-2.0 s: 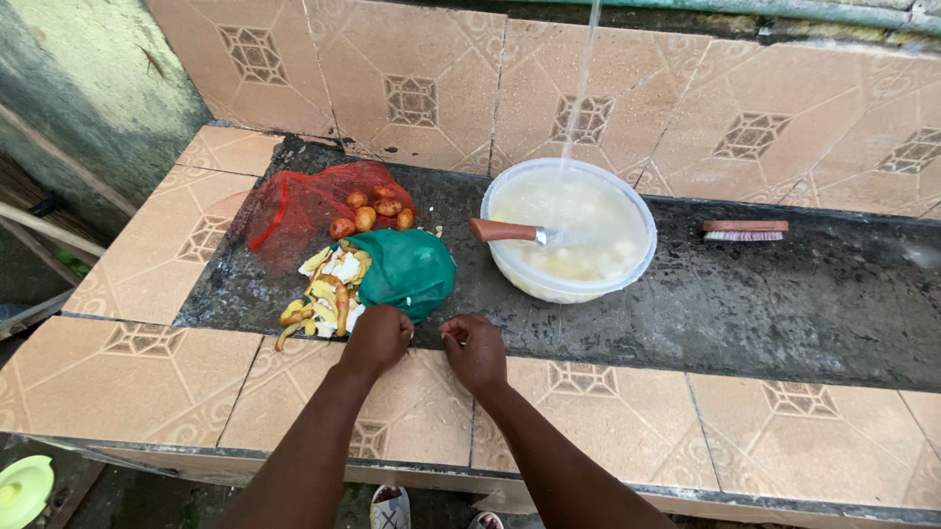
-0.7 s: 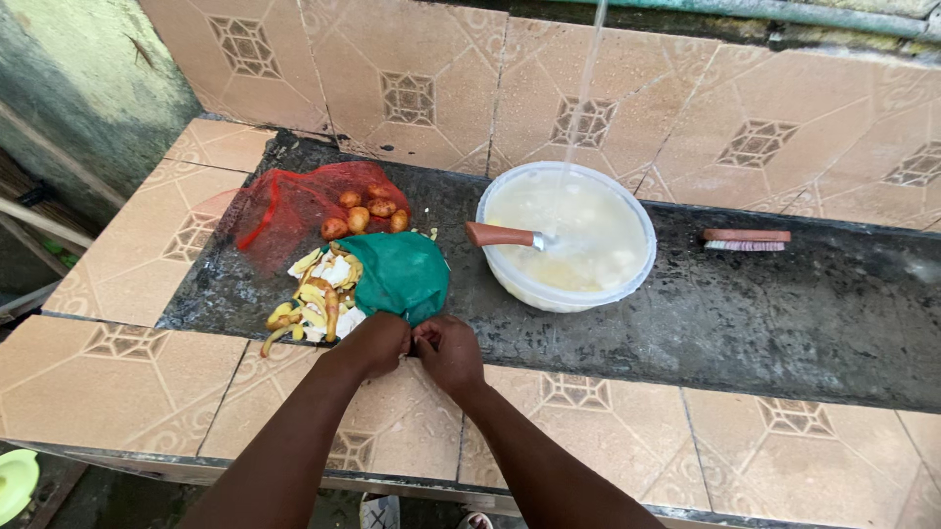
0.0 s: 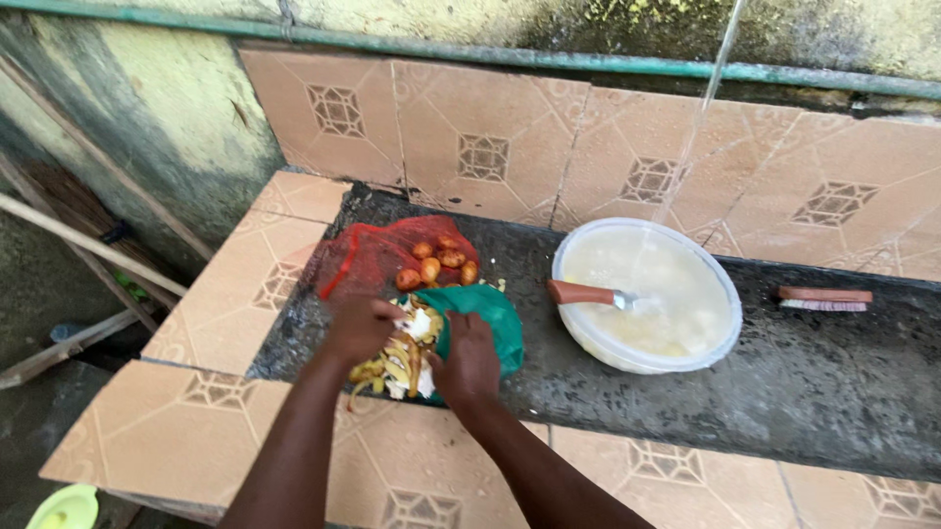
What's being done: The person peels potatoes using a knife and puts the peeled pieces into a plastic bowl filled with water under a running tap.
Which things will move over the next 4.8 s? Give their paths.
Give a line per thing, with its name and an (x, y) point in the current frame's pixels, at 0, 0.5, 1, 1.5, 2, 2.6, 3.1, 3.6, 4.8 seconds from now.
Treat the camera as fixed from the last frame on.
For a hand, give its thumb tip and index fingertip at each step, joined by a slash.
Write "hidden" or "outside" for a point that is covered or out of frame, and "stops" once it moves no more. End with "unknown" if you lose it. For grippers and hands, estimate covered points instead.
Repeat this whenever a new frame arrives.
green plastic bag: (479, 323) (457, 306) (476, 331) (475, 332) (484, 336) (481, 341) (480, 331) (481, 331) (468, 315)
left hand: (388, 316)/(398, 313) (425, 326)/(434, 294) (359, 309)/(365, 309) (370, 324)/(373, 309) (391, 333)/(384, 327) (433, 335)/(436, 336) (390, 325)/(390, 324) (384, 315)/(389, 311) (406, 267)/(401, 267)
right hand: (430, 358)/(448, 313) (456, 316)/(464, 300) (414, 328)/(414, 316) (406, 321)/(404, 309) (424, 311)/(423, 305) (430, 308)/(428, 299) (390, 340)/(388, 325) (396, 330)/(407, 326) (409, 334)/(409, 318)

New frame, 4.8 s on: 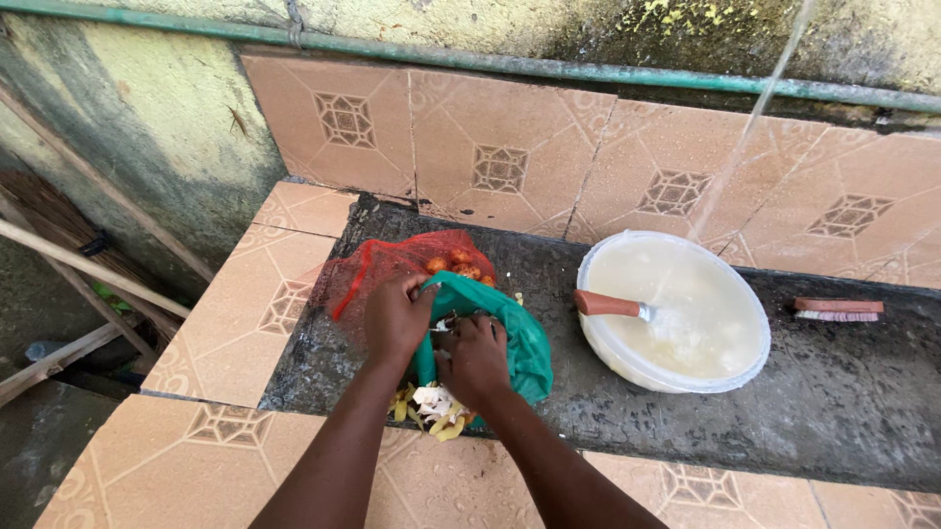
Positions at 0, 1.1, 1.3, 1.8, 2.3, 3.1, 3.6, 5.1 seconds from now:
green plastic bag: (493, 332) (486, 344) (484, 345) (492, 341) (471, 334) (482, 337) (482, 340) (472, 345)
pile of potato peels: (438, 400) (427, 411) (430, 413) (442, 390) (452, 375) (451, 374) (448, 382) (433, 387)
left hand: (435, 286)/(428, 286) (409, 381)/(390, 380) (394, 392)/(386, 394) (424, 364)/(408, 368) (412, 328)/(412, 338) (406, 335)/(405, 342) (410, 349)/(404, 363) (395, 346)/(391, 360)
right hand: (438, 357)/(436, 339) (427, 430)/(425, 389) (442, 417)/(433, 394) (453, 363)/(445, 354) (444, 397)/(431, 354) (449, 349)/(453, 335) (437, 393)/(436, 368) (418, 401)/(426, 385)

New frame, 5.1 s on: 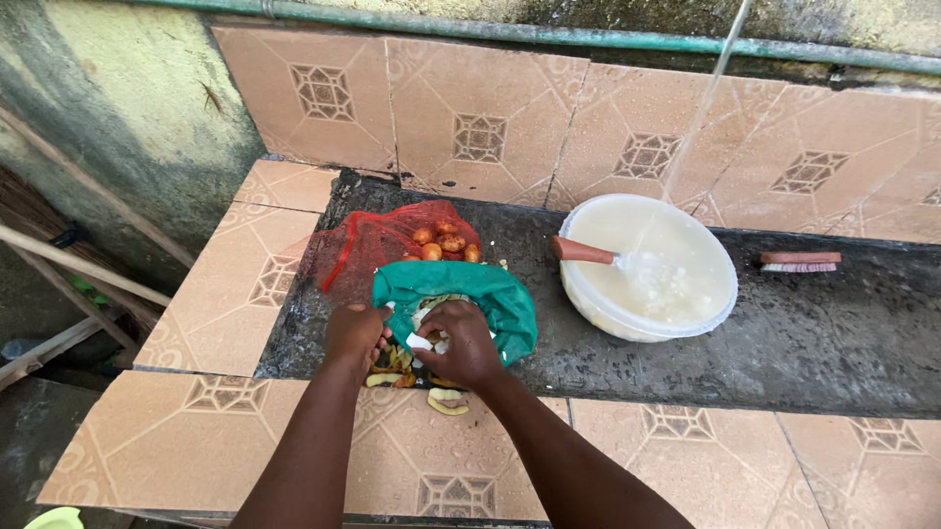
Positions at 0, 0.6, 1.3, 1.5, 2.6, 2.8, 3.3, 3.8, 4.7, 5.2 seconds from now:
green plastic bag: (463, 304) (462, 302) (473, 309) (477, 310) (482, 306) (479, 305) (486, 318) (474, 316) (470, 312) (476, 323)
pile of potato peels: (429, 338) (440, 339) (456, 347) (472, 351) (483, 333) (481, 324) (464, 321) (439, 304) (441, 319) (480, 344)
left hand: (391, 308)/(388, 321) (392, 308)/(387, 324) (437, 321)/(403, 317) (464, 351)/(452, 346) (469, 310)/(470, 315) (467, 304)/(463, 306) (447, 290)/(436, 297) (408, 257)/(394, 274) (411, 334)/(404, 329) (464, 324)/(468, 320)
right hand: (416, 352)/(423, 337) (440, 314)/(444, 309) (478, 325)/(499, 353) (493, 347)/(501, 377) (505, 351)/(507, 364) (506, 347)/(511, 364) (467, 342)/(487, 360) (434, 360)/(457, 356) (457, 373)/(457, 345) (512, 315)/(539, 332)

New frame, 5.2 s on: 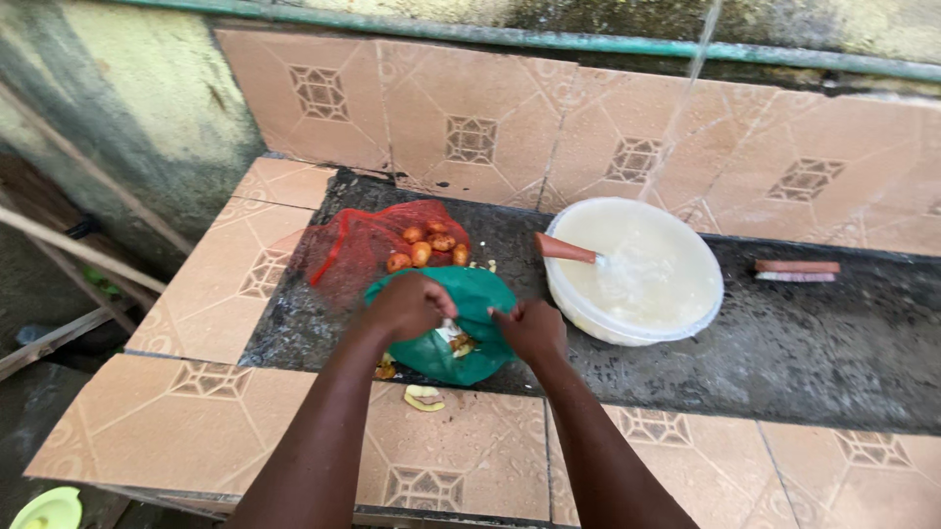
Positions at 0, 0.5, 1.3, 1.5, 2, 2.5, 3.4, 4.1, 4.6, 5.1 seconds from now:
pile of potato peels: (456, 341) (472, 347) (447, 319) (440, 311) hidden hidden hidden hidden hidden (473, 310)
left hand: (440, 321)/(444, 318) (462, 344)/(458, 339) (443, 313)/(447, 306) (365, 310)/(368, 305) (414, 384)/(382, 327) (403, 362)/(388, 338) (370, 304)/(366, 302) (438, 307)/(436, 309) (457, 306)/(459, 310) (457, 260)/(456, 262)
right hand: (489, 314)/(517, 332) (497, 358)/(506, 366) (444, 338)/(454, 345) (393, 363)/(387, 364) (416, 330)/(406, 316) (418, 348)/(407, 322) (433, 322)/(438, 313) (429, 384)/(414, 378) (476, 305)/(482, 295) (500, 267)/(493, 270)

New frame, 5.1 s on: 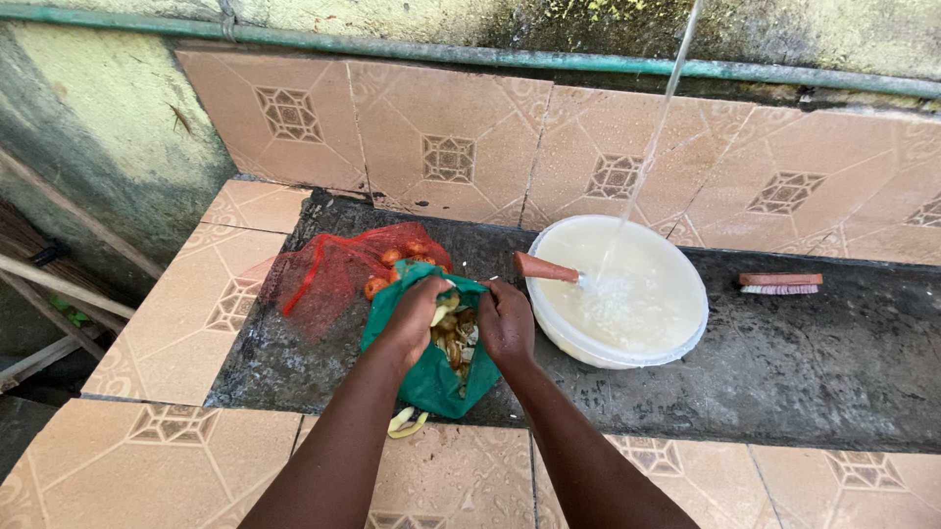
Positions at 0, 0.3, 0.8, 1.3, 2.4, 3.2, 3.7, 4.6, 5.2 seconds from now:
pile of potato peels: (457, 338) (459, 339) (456, 336) (456, 338) (424, 330) hidden hidden hidden hidden
left hand: (440, 284)/(440, 285) (434, 302)/(426, 277) (427, 334)/(426, 332) (448, 347)/(420, 323) (401, 330)/(395, 336) (329, 311)/(320, 312) (374, 384)/(374, 380) (351, 399)/(348, 390) (362, 400)/(360, 387)
right hand: (484, 293)/(477, 296) (483, 295)/(479, 294) (477, 312)/(480, 313) (485, 319)/(483, 310) (454, 331)/(457, 325) (392, 385)/(381, 379) (398, 415)/(396, 388) (394, 417)/(392, 398) (407, 434)/(394, 424)

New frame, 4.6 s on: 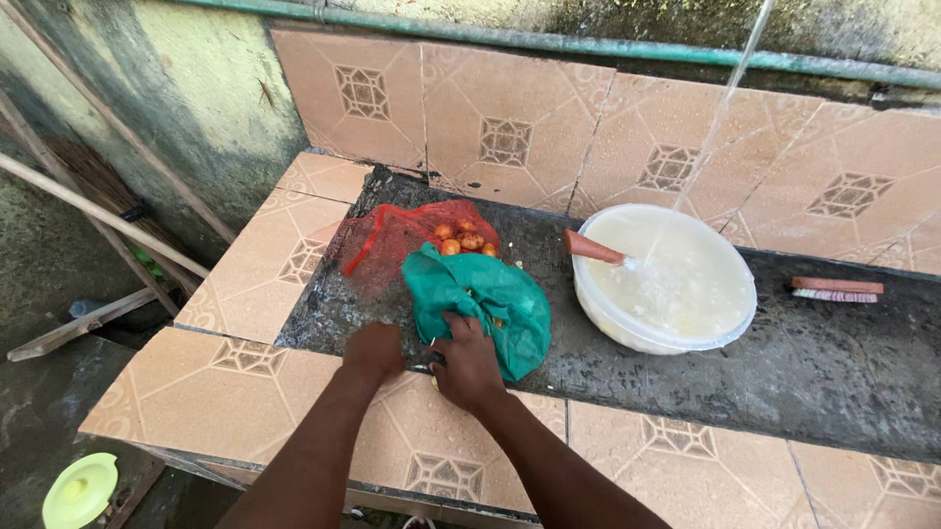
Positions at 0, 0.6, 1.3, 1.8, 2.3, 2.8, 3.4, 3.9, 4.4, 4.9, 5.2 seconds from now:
green plastic bag: (482, 306) (482, 306) (482, 306) (482, 306) (482, 306) (482, 306) (491, 301) (490, 299) (363, 259) (312, 288) (312, 288)
pile of potato peels: hidden hidden hidden hidden hidden hidden (493, 318) (485, 309) (352, 258) (328, 290) (314, 308)
curled yellow potato peel: (442, 379) (441, 377) (441, 337) (439, 344) (452, 294) (436, 281) hidden hidden hidden hidden hidden
left hand: (394, 356)/(391, 348) (402, 359)/(401, 348) (419, 358)/(414, 354) (421, 358)/(420, 353) (441, 288)/(454, 295) (438, 259)/(443, 263) (494, 260)/(497, 275) (447, 276)/(421, 255) (331, 197)/(324, 222) (364, 209)/(360, 199) (501, 272)/(505, 264)
right hand: (434, 370)/(434, 354) (445, 388)/(434, 378) (438, 341)/(442, 332) (435, 348)/(439, 332) (457, 293)/(467, 285) (483, 294)/(501, 275) (521, 248)/(520, 257) (510, 254)/(522, 250) (385, 189)/(385, 199) (412, 253)/(405, 263) (506, 293)/(510, 290)

